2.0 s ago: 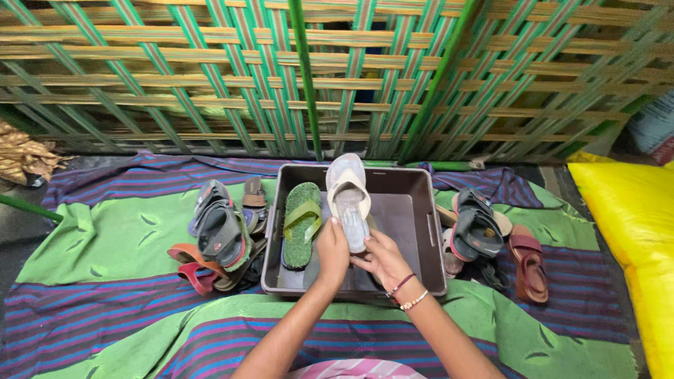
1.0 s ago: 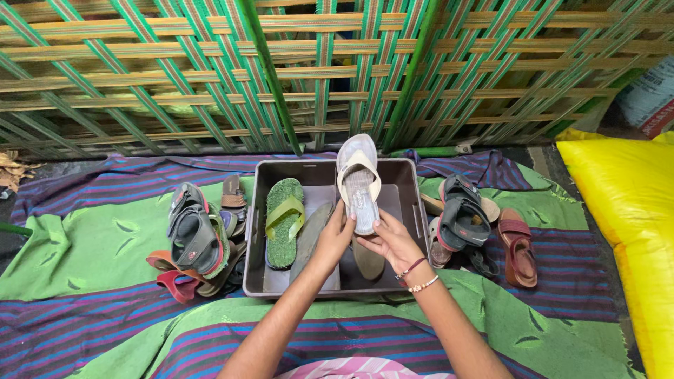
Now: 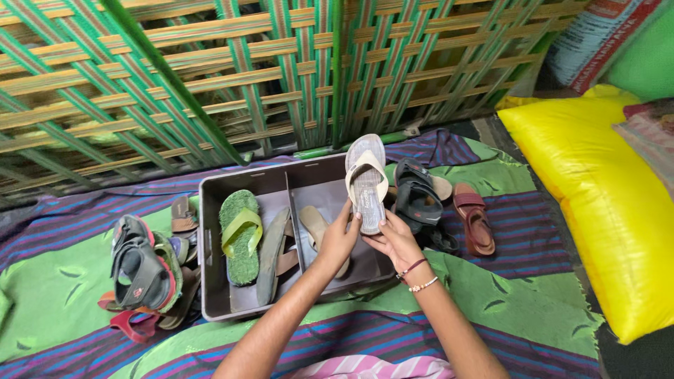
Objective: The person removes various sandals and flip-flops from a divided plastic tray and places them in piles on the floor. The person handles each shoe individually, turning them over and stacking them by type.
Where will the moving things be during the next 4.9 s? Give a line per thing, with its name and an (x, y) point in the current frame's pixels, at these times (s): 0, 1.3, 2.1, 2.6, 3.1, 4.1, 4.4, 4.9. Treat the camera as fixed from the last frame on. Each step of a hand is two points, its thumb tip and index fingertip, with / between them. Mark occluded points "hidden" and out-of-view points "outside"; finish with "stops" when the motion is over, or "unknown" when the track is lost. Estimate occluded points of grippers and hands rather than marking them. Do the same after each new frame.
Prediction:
white and grey flip-flop: (366, 183) (395, 202) stops
white and grey flip-flop: (320, 236) (320, 236) (320, 236) (320, 236) (310, 240) (294, 223) (296, 225) (300, 228)
left hand: (359, 215)/(350, 197) (348, 224)/(345, 200) (312, 246)/(308, 224) (303, 257)/(304, 229) stops
right hand: (381, 220)/(372, 209) (405, 214)/(400, 206) (367, 236)/(365, 232) (348, 256)/(343, 252) (337, 259)/(330, 257) (347, 244)/(336, 238) (339, 255)/(328, 250) (339, 261)/(332, 255)

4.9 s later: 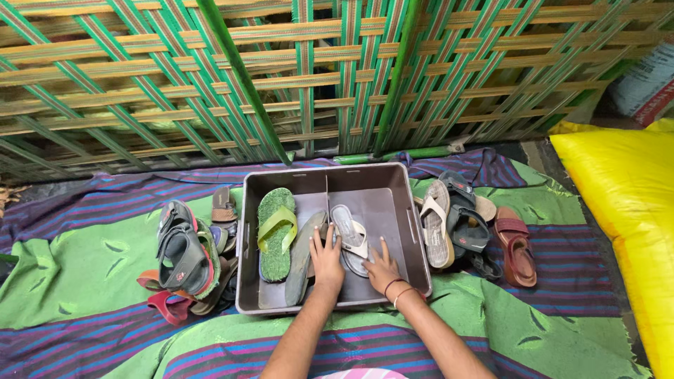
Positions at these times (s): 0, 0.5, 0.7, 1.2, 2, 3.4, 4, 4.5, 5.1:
white and grey flip-flop: (352, 239) (350, 238) (350, 238) (351, 238) (352, 232) (365, 198) (349, 190) (339, 199) (341, 201)
left hand: (335, 262)/(339, 238) (337, 262)/(338, 238) (336, 261)/(338, 238) (336, 263)/(336, 238) (334, 260)/(336, 237) (365, 226)/(363, 210) (347, 217)/(347, 195) (331, 218)/(335, 197) (332, 221)/(333, 200)
right hand: (370, 272)/(362, 265) (365, 270)/(357, 260) (366, 270)/(358, 262) (363, 269)/(354, 259) (367, 252)/(358, 241) (377, 234)/(366, 215) (364, 231)/(350, 208) (356, 238)/(344, 215) (365, 227)/(355, 217)

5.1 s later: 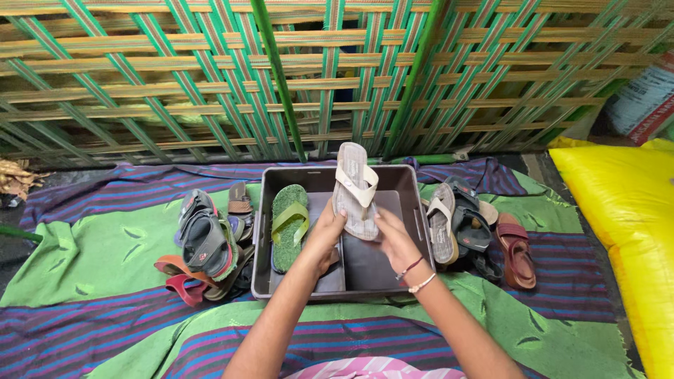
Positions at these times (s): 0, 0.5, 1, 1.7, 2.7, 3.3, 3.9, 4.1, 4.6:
white and grey flip-flop: (356, 191) (357, 188) (357, 188) (315, 188) (233, 203) (227, 209) (233, 214) stops
left hand: (347, 209)/(348, 190) (344, 212)/(348, 207) (345, 216)/(355, 220) (307, 218)/(318, 218) (223, 226)/(230, 230) (248, 231)/(235, 215) (301, 241)/(293, 222) (311, 252)/(303, 228) (320, 273)/(322, 235)
right hand: (376, 217)/(366, 209) (371, 220)/(360, 209) (362, 224)/(356, 212) (322, 224)/(319, 213) (302, 216)/(297, 206) (330, 210)/(325, 203) (351, 223)/(345, 217) (357, 224)/(351, 218) (359, 231)/(353, 224)

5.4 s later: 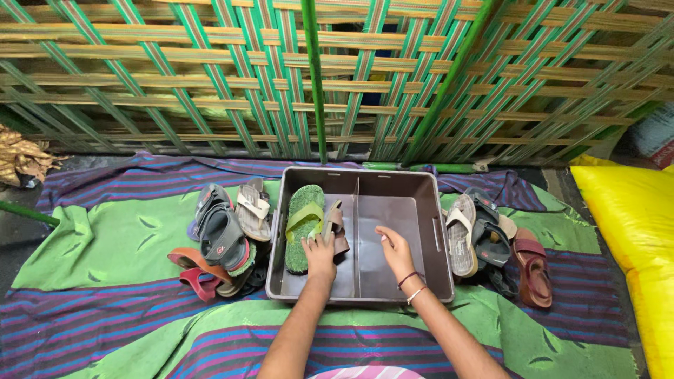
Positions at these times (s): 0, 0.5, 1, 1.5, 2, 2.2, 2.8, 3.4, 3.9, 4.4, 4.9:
tan sandal with pinkish-brown straps: (334, 231) (336, 233) (350, 207) (372, 202) (386, 209) (402, 207) (449, 211) (488, 212) (514, 212) (499, 227) (473, 229)
left hand: (327, 260)/(331, 233) (326, 257)/(328, 231) (331, 236)/(332, 203) (354, 221)/(341, 187) (365, 219)/(350, 195) (381, 228)/(366, 205) (412, 235)/(400, 212) (452, 238)/(442, 212) (480, 241)/(470, 214) (463, 256)/(465, 236) (435, 251)/(438, 231)
right hand: (383, 237)/(378, 229) (382, 238)/(377, 229) (376, 235)/(371, 227) (367, 239)/(354, 234) (384, 248)/(380, 222) (398, 243)/(394, 217) (429, 247)/(427, 228) (465, 250)/(471, 233) (490, 249)/(497, 234) (485, 256)/(483, 252) (487, 254)/(489, 245)

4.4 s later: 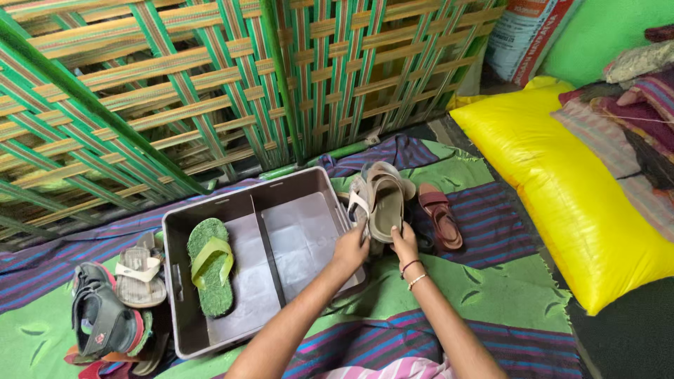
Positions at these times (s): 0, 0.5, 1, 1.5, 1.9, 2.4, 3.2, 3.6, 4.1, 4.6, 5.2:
tan sandal with pinkish-brown straps: (384, 201) (366, 210) stops
left hand: (368, 239)/(365, 219) (340, 245)/(337, 224) (325, 242)/(321, 219) (291, 243)/(282, 221) (266, 248)/(255, 227) (245, 255)/(232, 236) (226, 272)/(212, 261) (223, 287)/(210, 276) (242, 289)/(241, 268) (234, 291)/(236, 266) (226, 282)/(221, 263)
right hand: (393, 229)/(392, 224) (394, 225)/(395, 216) (381, 220)/(378, 213) (369, 219)/(365, 212) (356, 220)/(352, 213) (342, 223)/(337, 216) (326, 226)/(322, 221) (310, 233)/(306, 226) (301, 241)/(297, 235) (303, 243)/(299, 238) (317, 240)/(313, 235)

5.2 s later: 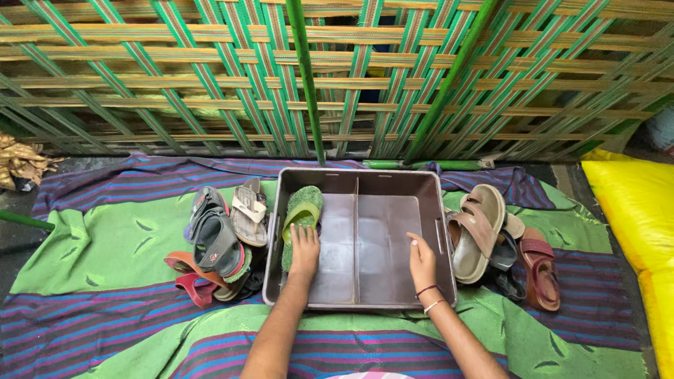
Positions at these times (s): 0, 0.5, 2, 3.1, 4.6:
green grass-textured flip-flop: (302, 223) (321, 217) (372, 240) (362, 234) (444, 217)
left hand: (311, 246)/(312, 227) (324, 248)/(322, 228) (361, 269)/(365, 244) (352, 252)/(348, 251) (427, 239)/(420, 228)
right hand: (415, 242)/(410, 235) (410, 244)/(405, 238) (373, 267)/(369, 259) (371, 260)/(367, 250) (444, 254)/(439, 238)

